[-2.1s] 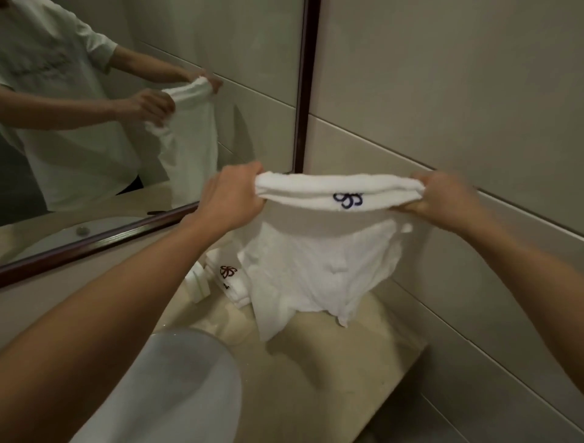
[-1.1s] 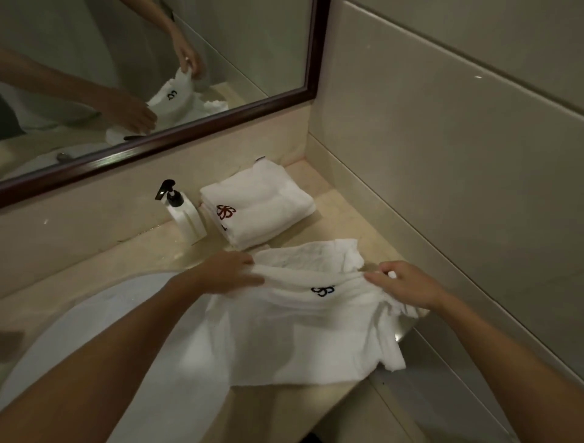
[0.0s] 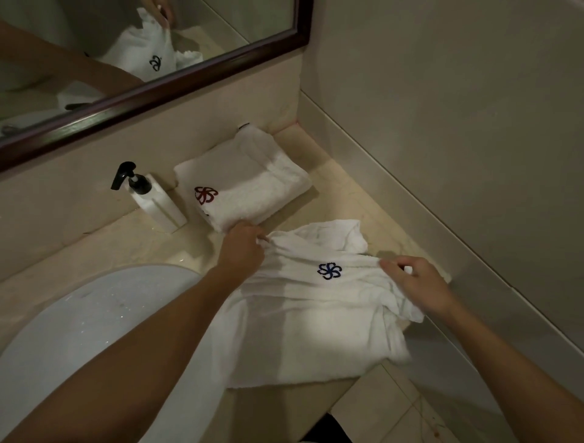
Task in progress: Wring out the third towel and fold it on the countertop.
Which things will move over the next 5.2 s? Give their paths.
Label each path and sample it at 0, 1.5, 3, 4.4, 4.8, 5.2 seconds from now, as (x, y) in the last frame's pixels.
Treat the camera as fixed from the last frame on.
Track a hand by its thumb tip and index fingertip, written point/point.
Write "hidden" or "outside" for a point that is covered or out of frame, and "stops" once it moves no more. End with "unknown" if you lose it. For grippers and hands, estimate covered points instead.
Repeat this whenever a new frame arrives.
white towel with blue flower logo: (315, 311) (323, 311) (321, 309) (331, 317) (339, 322) (334, 318)
left hand: (255, 243)/(266, 241) (337, 250)/(329, 250) (364, 235)/(356, 234) (370, 239)/(373, 243) (388, 237)/(389, 252) (392, 233)/(387, 253)
right hand: (380, 259)/(390, 279) (353, 247)/(352, 235) (359, 253)/(375, 247) (385, 267)/(384, 259) (387, 257)/(380, 253) (384, 247)/(380, 243)

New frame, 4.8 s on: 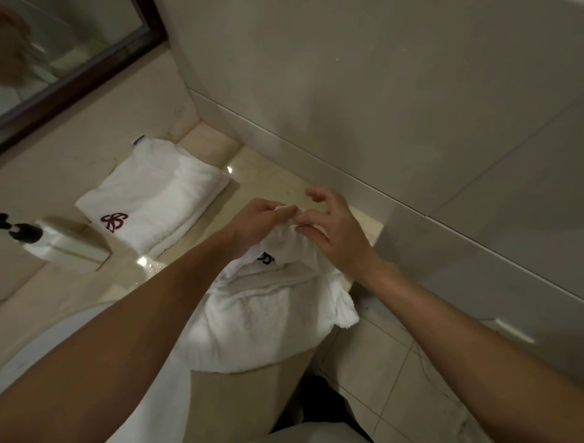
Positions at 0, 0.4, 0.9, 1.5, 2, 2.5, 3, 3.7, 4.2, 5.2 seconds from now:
white towel with blue flower logo: (272, 301) (267, 300) (260, 295) (250, 295) (232, 260) (240, 277) (231, 270) (219, 263) (184, 217) (190, 255)
left hand: (296, 206)/(304, 220) (294, 202)/(301, 221) (227, 241)/(234, 212) (83, 256)/(78, 252) outside outside/(8, 227) outside (2, 253)/outside outside outside
right hand: (298, 226)/(295, 224) (296, 217)/(292, 214) (326, 197)/(322, 197) (433, 157)/(427, 167) (513, 83)/(500, 96) (501, 87)/(497, 93) (499, 64)/(492, 77) (464, 24)/(457, 37) (471, 20)/(464, 26) outside

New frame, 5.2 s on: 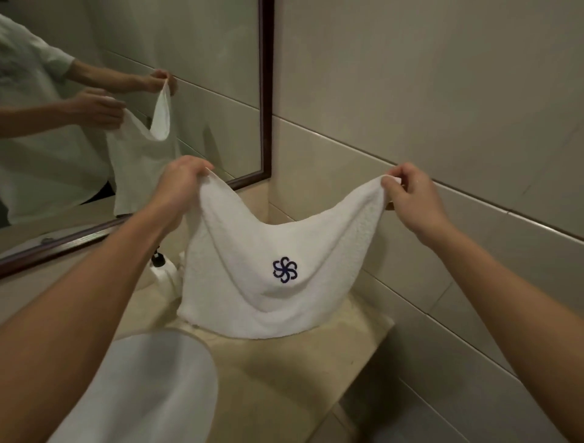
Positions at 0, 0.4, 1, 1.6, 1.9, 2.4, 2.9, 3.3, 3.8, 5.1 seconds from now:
white towel with blue flower logo: (278, 274) (290, 258) (275, 263) (272, 268) (279, 263) (273, 274) (286, 265) (285, 240) (285, 279) (277, 303)
left hand: (204, 171)/(216, 168) (317, 208)/(316, 199) (284, 189)/(287, 194) (254, 190)/(257, 196) (269, 195)/(271, 201) (293, 212)/(291, 216) (179, 210)/(187, 210) (170, 185)/(167, 184) (193, 157)/(192, 173) (250, 241)/(244, 240)
right hand: (384, 179)/(382, 181) (320, 166)/(324, 167) (307, 322)/(300, 334) (348, 317)/(350, 327) (365, 288)/(363, 296) (304, 205)/(304, 205) (393, 188)/(383, 186) (420, 175)/(409, 176) (339, 176)/(340, 184) (282, 231)/(273, 226)

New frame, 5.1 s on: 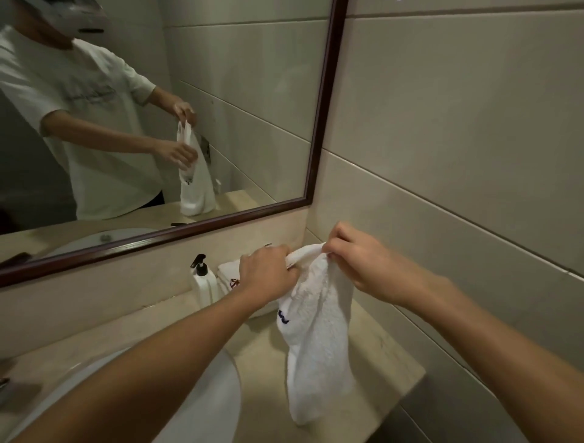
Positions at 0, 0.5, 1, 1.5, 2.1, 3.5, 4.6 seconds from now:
white towel with blue flower logo: (317, 329) (316, 329) (317, 320) (317, 294) (309, 281) (326, 271) (309, 368)
left hand: (295, 264)/(289, 262) (279, 262)/(268, 256) (274, 261)/(282, 263) (272, 238)/(280, 234) (276, 224)/(282, 226) (290, 254)/(284, 252) (293, 340)/(278, 351)
right hand: (331, 260)/(323, 254) (350, 275)/(351, 277) (375, 270)/(372, 268) (372, 246)/(369, 243) (364, 248)/(364, 253) (380, 245)/(375, 248) (327, 347)/(346, 350)

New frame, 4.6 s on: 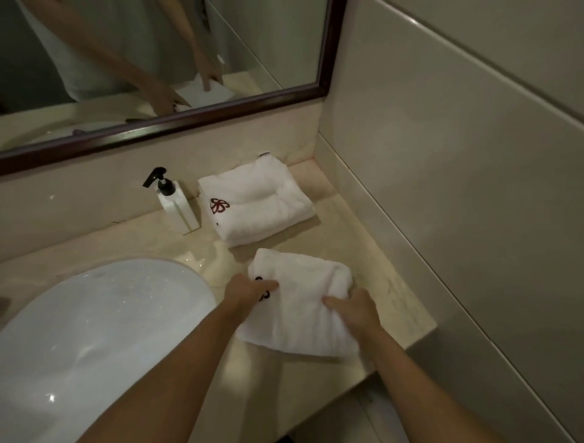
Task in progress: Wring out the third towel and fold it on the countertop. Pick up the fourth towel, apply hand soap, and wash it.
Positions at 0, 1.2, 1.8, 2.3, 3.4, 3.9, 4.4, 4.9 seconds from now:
white towel with blue flower logo: (299, 303) (261, 195) (266, 189) stops
white towel with red flower logo: hidden hidden hidden outside outside outside (81, 363) (115, 318)
left hand: (279, 281)/(262, 288) (242, 192)/(205, 180) (171, 273)/(157, 261) outside outside outside/(40, 343) (79, 382)/(105, 380) (128, 287)/(145, 293)
right hand: (320, 291)/(344, 291) (272, 175)/(284, 162) (186, 255)/(186, 257) outside outside (46, 298)/(60, 295) (154, 290)/(153, 282) (164, 264)/(171, 260)

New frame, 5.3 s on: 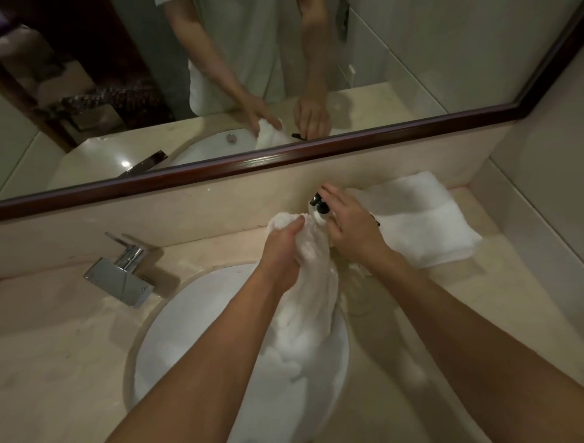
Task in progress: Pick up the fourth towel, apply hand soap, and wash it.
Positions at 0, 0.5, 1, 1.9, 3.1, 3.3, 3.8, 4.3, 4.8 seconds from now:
white towel with red flower logo: (304, 288) (312, 279) (310, 292) (216, 378) (197, 373) (213, 370) (227, 387) (186, 402) (173, 380)
left hand: (303, 222)/(313, 225) (308, 213)/(318, 217) (304, 217)/(316, 220) (191, 331)/(225, 336) (227, 379)/(228, 379) (200, 365)/(216, 361) (193, 390)/(204, 382) (191, 372)/(211, 370) (188, 351)/(210, 358)
right hand: (332, 218)/(322, 189) (337, 226)/(321, 192) (330, 222)/(313, 186) (278, 365)/(261, 370) (288, 338)/(260, 334) (286, 343)/(278, 334) (307, 338)/(307, 328) (210, 376)/(226, 376) (200, 345)/(222, 342)

